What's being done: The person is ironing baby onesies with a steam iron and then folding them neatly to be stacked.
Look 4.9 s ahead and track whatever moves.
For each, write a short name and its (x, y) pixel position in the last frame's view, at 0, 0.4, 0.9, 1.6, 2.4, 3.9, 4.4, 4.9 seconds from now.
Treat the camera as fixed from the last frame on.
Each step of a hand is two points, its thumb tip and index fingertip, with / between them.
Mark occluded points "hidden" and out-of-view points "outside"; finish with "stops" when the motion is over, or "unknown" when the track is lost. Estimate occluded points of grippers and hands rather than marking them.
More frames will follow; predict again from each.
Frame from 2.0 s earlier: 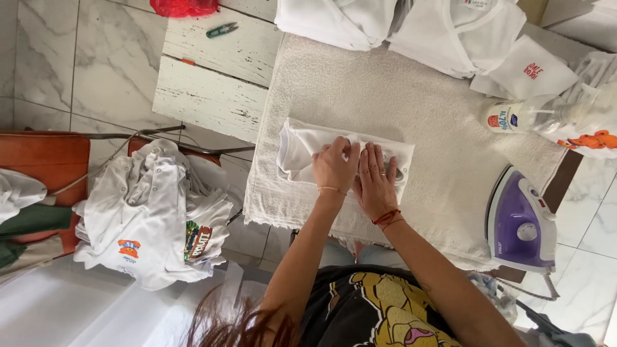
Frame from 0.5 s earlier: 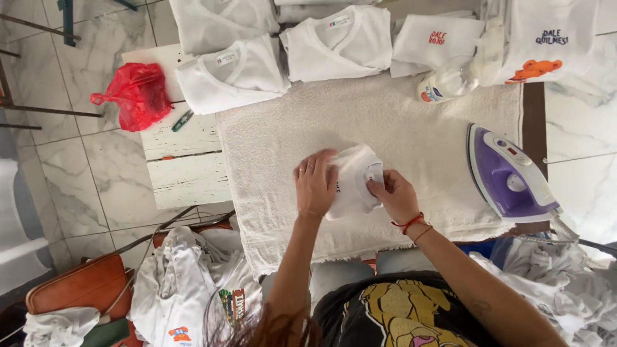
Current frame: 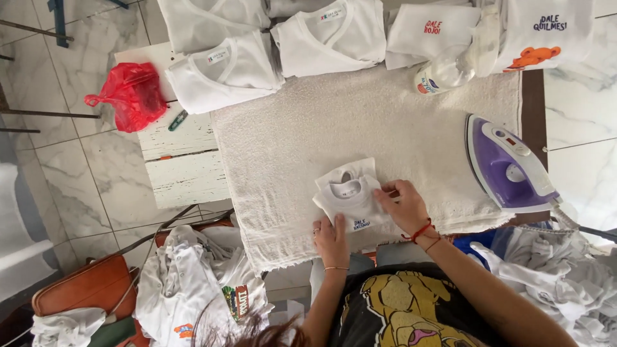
white baby onesie with orange bear print: (351, 199) (351, 194) (345, 188) (349, 187) outside hidden hidden hidden
white long-sleeved baby onesie with orange bear print: (178, 289) (178, 289) (178, 289) (178, 289) (178, 289) (178, 289) (185, 322) outside
left hand: (340, 215)/(335, 227) (325, 192)/(324, 196) (316, 177)/(311, 177) (338, 192)/(319, 171) outside (241, 283)/(241, 278) (202, 335)/(210, 333) outside
right hand: (371, 190)/(383, 190) (384, 179)/(383, 179) (375, 166)/(366, 166) (370, 173)/(385, 146) outside (348, 230)/(343, 215) (250, 310)/(248, 297) (236, 325)/(232, 315)

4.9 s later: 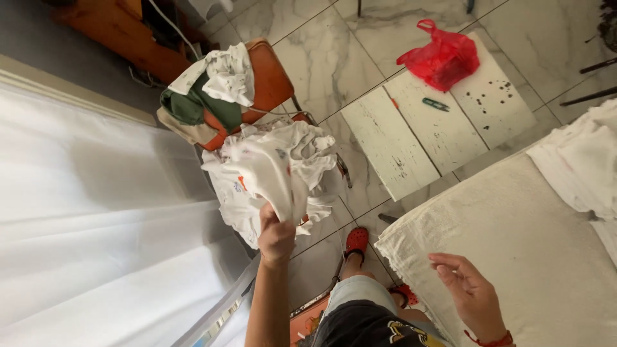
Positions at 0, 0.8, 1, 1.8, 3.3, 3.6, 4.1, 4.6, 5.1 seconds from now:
white long-sleeved baby onesie with orange bear print: (270, 183) (517, 316) (544, 306) (466, 283) (449, 272) (455, 277) (460, 278) (466, 280) (474, 283)
purple and white steam iron: outside outside outside outside (524, 312) (519, 308) (488, 256) (494, 254) (479, 223)
left hand: (290, 226)/(289, 214) outside (545, 275)/(550, 264) (418, 250)/(421, 253) (499, 233)/(492, 217) (482, 234)/(481, 217) (452, 184)/(438, 182) (456, 198)/(455, 188) (436, 194)/(438, 180)
right hand: (442, 271)/(431, 258) outside outside outside (554, 322)/(565, 304) (542, 314)/(554, 292) (503, 258)/(514, 237) (500, 251)/(512, 230) (489, 224)/(497, 202)

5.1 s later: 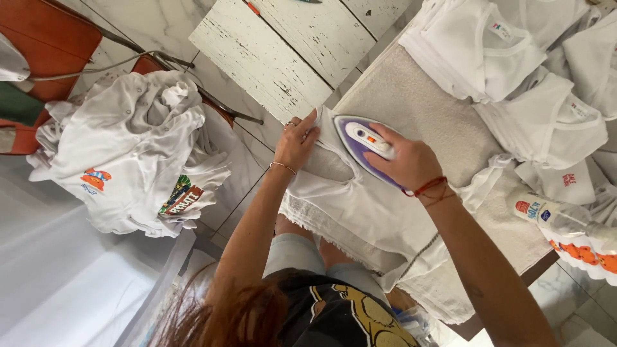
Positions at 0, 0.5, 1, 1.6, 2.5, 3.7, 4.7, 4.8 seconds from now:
white long-sleeved baby onesie with orange bear print: (386, 198) (391, 191) (386, 186) (396, 185) (401, 193) (392, 197) (415, 204) (413, 200)
purple and white steam iron: (371, 147) (398, 246) (387, 224) (397, 229) (326, 203) (475, 283) (486, 285) (486, 285)
left hand: (316, 131)/(315, 112) (315, 133)/(316, 116) (294, 178)/(280, 182) (301, 194)/(293, 182) (274, 175)/(280, 166) (283, 169)/(282, 163) (313, 182)/(312, 178) (316, 176)/(314, 170)
right hand: (367, 159)/(373, 128) (395, 260)/(392, 237) (381, 243)/(386, 215) (389, 246)/(400, 219) (319, 222)/(324, 191) (501, 284)/(517, 284) (462, 272)/(462, 279) (462, 259)/(463, 262)

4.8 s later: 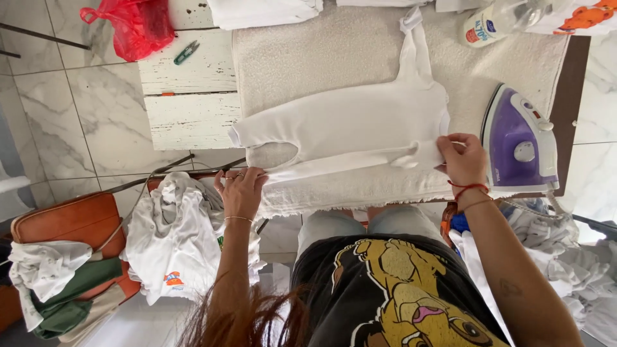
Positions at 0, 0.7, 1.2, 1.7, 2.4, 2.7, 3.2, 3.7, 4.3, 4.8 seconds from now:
white long-sleeved baby onesie with orange bear print: (352, 130) (354, 129) (348, 129) (351, 129) (357, 125) (347, 126) (345, 123) (343, 122) (335, 116) (355, 121)
left hand: (266, 177)/(260, 175) (391, 145)/(377, 136) (405, 173)/(403, 140) (275, 122)/(258, 109) (343, 89)/(344, 82) (423, 55)/(418, 31) (402, 41)/(403, 42) (428, 35)/(426, 27) (440, 62)/(433, 62) (347, 57)/(358, 33)
right hand: (440, 140)/(450, 140) (421, 152)/(421, 145) (433, 153)/(431, 151) (417, 66)/(433, 53) (429, 73)/(433, 44) (431, 77)/(432, 55) (427, 66)/(431, 48) (437, 46)/(436, 33) (448, 81)/(449, 69) (454, 15)/outside

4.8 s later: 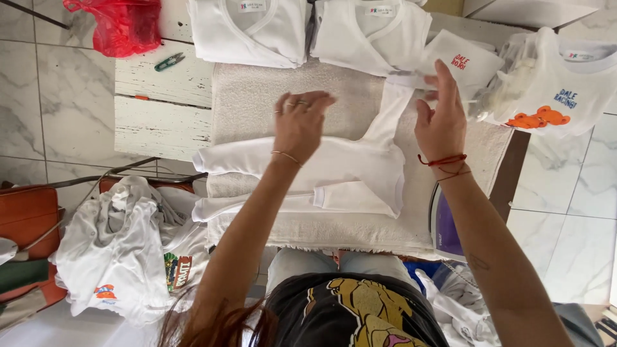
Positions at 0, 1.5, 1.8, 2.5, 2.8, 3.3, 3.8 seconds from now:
white long-sleeved baby onesie with orange bear print: (318, 173) (302, 184) stops
left hand: (319, 114)/(332, 97) (338, 214)/(341, 182) (369, 212)/(367, 213) (359, 192)/(369, 180) (364, 186)/(372, 164) (364, 188)/(372, 164) (373, 232)/(367, 223)
right hand: (416, 101)/(431, 71) (374, 203)/(372, 196) (407, 192)/(384, 188) (393, 165)/(395, 164) (389, 169)/(394, 168) (405, 174)/(412, 171) (393, 179)/(390, 177)

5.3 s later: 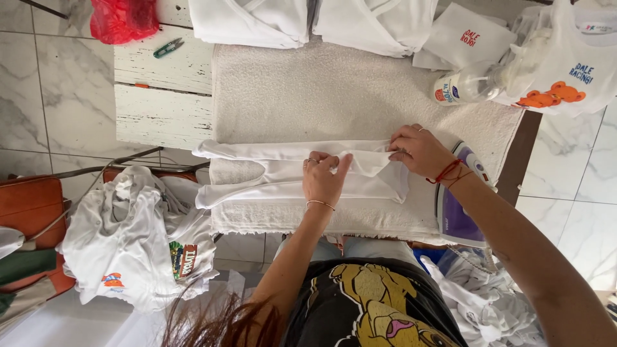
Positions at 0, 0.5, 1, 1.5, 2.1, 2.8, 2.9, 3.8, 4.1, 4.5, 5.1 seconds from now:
purple and white steam iron: (463, 198) (463, 198) (463, 198) (463, 198) (463, 198) (455, 202) (453, 197) (380, 186) (400, 200) (439, 207) (405, 189)
left hand: (347, 156)/(339, 168) (358, 182)/(360, 182) (370, 200)/(370, 205) (330, 170)/(320, 157) (368, 169)/(356, 139) (392, 197)/(394, 161) (383, 195)/(386, 163) (331, 165)/(329, 145) (334, 166)/(331, 145) (277, 194)/(274, 182) (205, 195)/(196, 200)
right hand: (388, 154)/(394, 150) (389, 157)/(388, 146) (399, 159)/(400, 157) (380, 144)/(394, 147) (365, 145)/(361, 123) (473, 188)/(503, 178) (465, 184)/(483, 173) (382, 167)/(401, 149) (400, 180)/(419, 163) (453, 191)/(466, 177) (204, 159)/(191, 144)

